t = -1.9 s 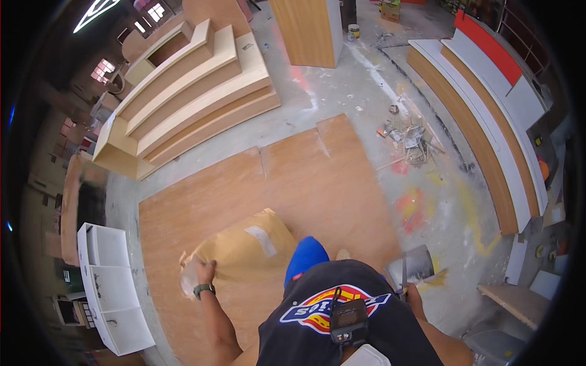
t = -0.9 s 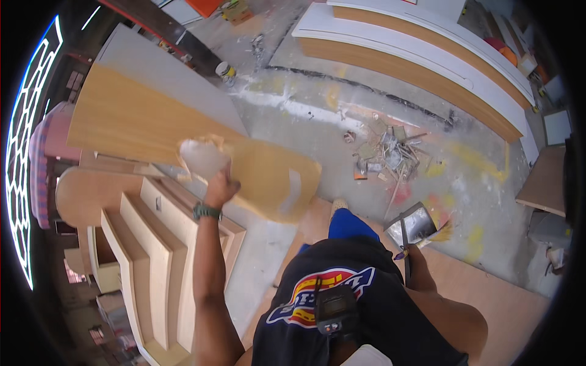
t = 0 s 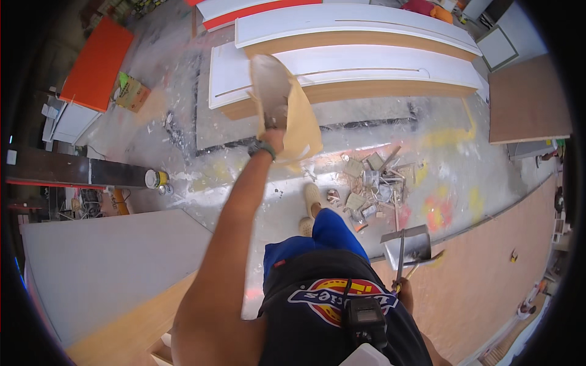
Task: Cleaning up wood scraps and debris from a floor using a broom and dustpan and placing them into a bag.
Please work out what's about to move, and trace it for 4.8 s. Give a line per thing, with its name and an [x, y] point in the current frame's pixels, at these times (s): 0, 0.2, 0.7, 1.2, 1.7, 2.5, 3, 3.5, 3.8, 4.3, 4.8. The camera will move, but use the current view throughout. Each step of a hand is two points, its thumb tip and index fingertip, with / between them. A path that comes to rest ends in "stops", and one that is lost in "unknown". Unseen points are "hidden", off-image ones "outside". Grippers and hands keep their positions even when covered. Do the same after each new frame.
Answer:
brown paper sack: [286, 110] [299, 106] [284, 110] [279, 99] [282, 96] [277, 100] stops
long-handled metal dustpan: [406, 248] [400, 248] [390, 203] [384, 189] [370, 186] [332, 168] [292, 189] [286, 196] [289, 209] [355, 217] [380, 209]
yellow-handled broom: [423, 263] [416, 265] [404, 222] [401, 205] [387, 206] [371, 169] [397, 250] [351, 318] [400, 280] [413, 272] [448, 238]
left hand: [280, 143]/[279, 137] [297, 131]/[294, 132] [255, 110]/[246, 113] [262, 99]/[245, 92] [308, 107]/[305, 96] [317, 203]/[321, 215] [281, 204]/[281, 207] [243, 204]/[239, 206] [251, 216]/[246, 218] [338, 208]/[336, 207] [366, 207]/[364, 208]
right hand: [399, 279]/[395, 282] [391, 279]/[388, 281] [387, 248]/[385, 250] [382, 232]/[379, 237] [355, 241]/[350, 243] [331, 222]/[329, 223] [362, 291]/[360, 292] [316, 340]/[314, 342] [357, 323]/[353, 325] [379, 321]/[376, 321] [430, 280]/[436, 272]

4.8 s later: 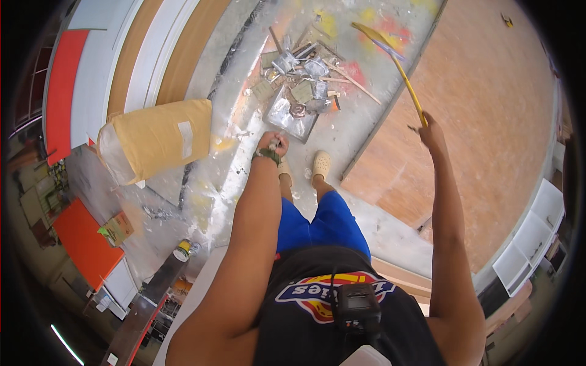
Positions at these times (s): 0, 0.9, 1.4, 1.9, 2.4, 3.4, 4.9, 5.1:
long-handled metal dustpan: [293, 115] [279, 110] [280, 115] [273, 122] [264, 124] [274, 120] [217, 160] [213, 172]
yellow-handled broom: [398, 64] [306, 89] [290, 119] [353, 97] [401, 122] [361, 154] stops
bunch of long wood sticks: hidden hidden hidden [256, 99] [255, 110] [274, 116] [261, 70] [266, 81]
left hand: [279, 130]/[277, 133] [283, 144]/[280, 148] [284, 144]/[278, 150] [256, 184]/[259, 184] [238, 206]/[247, 203] [232, 266]/[245, 254] [217, 277]/[227, 266] [227, 278]/[235, 268]
right hand: [423, 128]/[424, 111] [340, 148]/[344, 138] [344, 190]/[342, 171] [377, 202]/[384, 190] [402, 190]/[408, 183] [331, 152]/[343, 127] [233, 89]/[239, 77] [212, 89]/[217, 80]

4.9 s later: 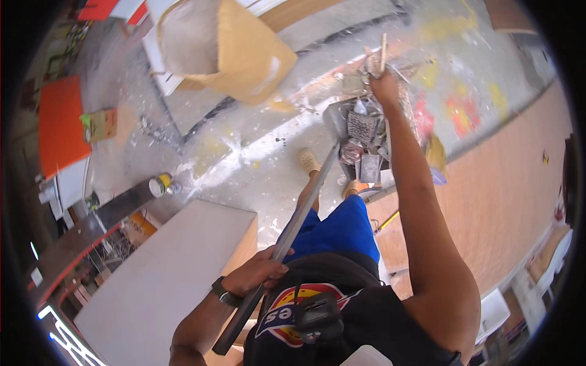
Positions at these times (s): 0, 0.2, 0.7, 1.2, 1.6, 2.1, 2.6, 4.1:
long-handled metal dustpan: [357, 137] [347, 142] [302, 95] [42, 79] [88, 56] [134, 54] [144, 71] [114, 173]
bunch of long wood sticks: [380, 73] [389, 89] [454, 117] [441, 138] [441, 165] [450, 173] [454, 172] [443, 140]
left hand: [283, 268]/[289, 255] [286, 271]/[294, 259] [268, 315]/[281, 302] [98, 288]/[106, 280] [113, 173]/[113, 196] [152, 204]/[151, 197] [180, 183]/[184, 186] [162, 251]/[166, 260]
right hand: [370, 75]/[379, 69] [382, 67]/[385, 63] [475, 110]/[472, 112] [456, 134]/[455, 137] [450, 156]/[450, 158] [460, 163]/[460, 165] [464, 164]/[465, 165] [446, 144]/[447, 145]

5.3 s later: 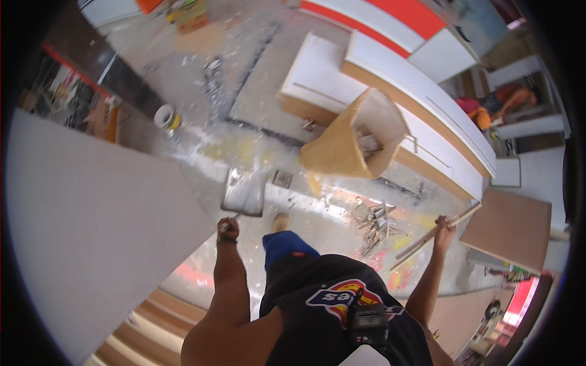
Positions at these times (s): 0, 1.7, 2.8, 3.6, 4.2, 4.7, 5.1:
bunch of long wood sticks: [435, 233] [322, 130] [363, 162] [364, 141] [354, 140] stops
left hand: [231, 213]/[230, 216] [333, 158]/[322, 160] [378, 156]/[358, 152] [384, 140]/[373, 145] [279, 137]/[279, 132] [189, 215]/[189, 233] [220, 219]/[221, 227]
right hand: [444, 221]/[444, 222] [405, 136]/[397, 144] [396, 159]/[398, 162] [385, 144]/[387, 151] [416, 172]/[413, 174] [365, 275]/[366, 278] [342, 273]/[340, 276]

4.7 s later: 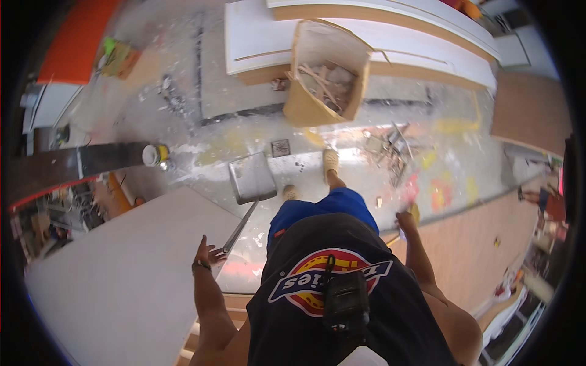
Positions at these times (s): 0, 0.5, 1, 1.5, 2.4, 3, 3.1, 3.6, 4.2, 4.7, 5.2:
long-handled metal dustpan: [252, 178] [259, 181] [265, 182] [266, 165] [274, 166] [276, 161] stops
yellow-handled broom: [409, 220] [409, 220] [409, 220] [399, 229] [402, 237] [413, 222] stops
flat wood strip with thin stick: hidden hidden hidden hidden [391, 141] [391, 141] [391, 141] [391, 141] [397, 136] [395, 124] [382, 124]
left hand: [204, 235]/[214, 246] [230, 224]/[235, 230] [245, 210]/[247, 221] [229, 221]/[231, 230] [223, 192]/[215, 184] [368, 158]/[362, 160] [382, 151]/[377, 153] [392, 141]/[387, 142] [400, 139]/[392, 138] [399, 131]/[396, 130] [390, 132]/[387, 133]
right hand: [396, 217]/[398, 219] [364, 228]/[365, 230] [338, 275]/[338, 280] [347, 266]/[351, 270] [352, 271]/[352, 274] [418, 217]/[418, 221] [426, 198]/[425, 202] [425, 164]/[425, 167] [417, 152]/[417, 159] [417, 148]/[417, 154] [417, 152]/[416, 147]

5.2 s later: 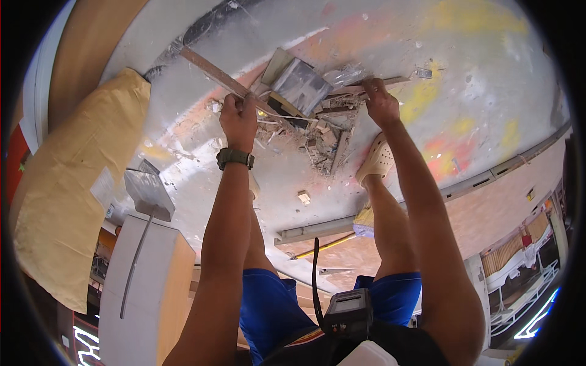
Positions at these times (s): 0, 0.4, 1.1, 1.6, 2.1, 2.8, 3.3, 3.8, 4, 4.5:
brown paper sack: [75, 188] [75, 188] [75, 188] [75, 188] [75, 188] [66, 177] [67, 180] [58, 177] [52, 174] [52, 171]
flat wood strip with thin stick: [229, 84] [208, 119] [159, 237] [81, 340] [29, 254] [27, 222] hidden hidden hidden hidden
thin brown wood scraps: [366, 87] [351, 98] [384, 199] hidden hidden [39, 253] [40, 231] [39, 283] [52, 271] hidden
left hand: [250, 98]/[244, 104] [228, 122]/[227, 123] [163, 254]/[165, 248] unknown
right hand: [375, 97]/[371, 83] [377, 107]/[376, 100] [430, 226]/[437, 226] unknown

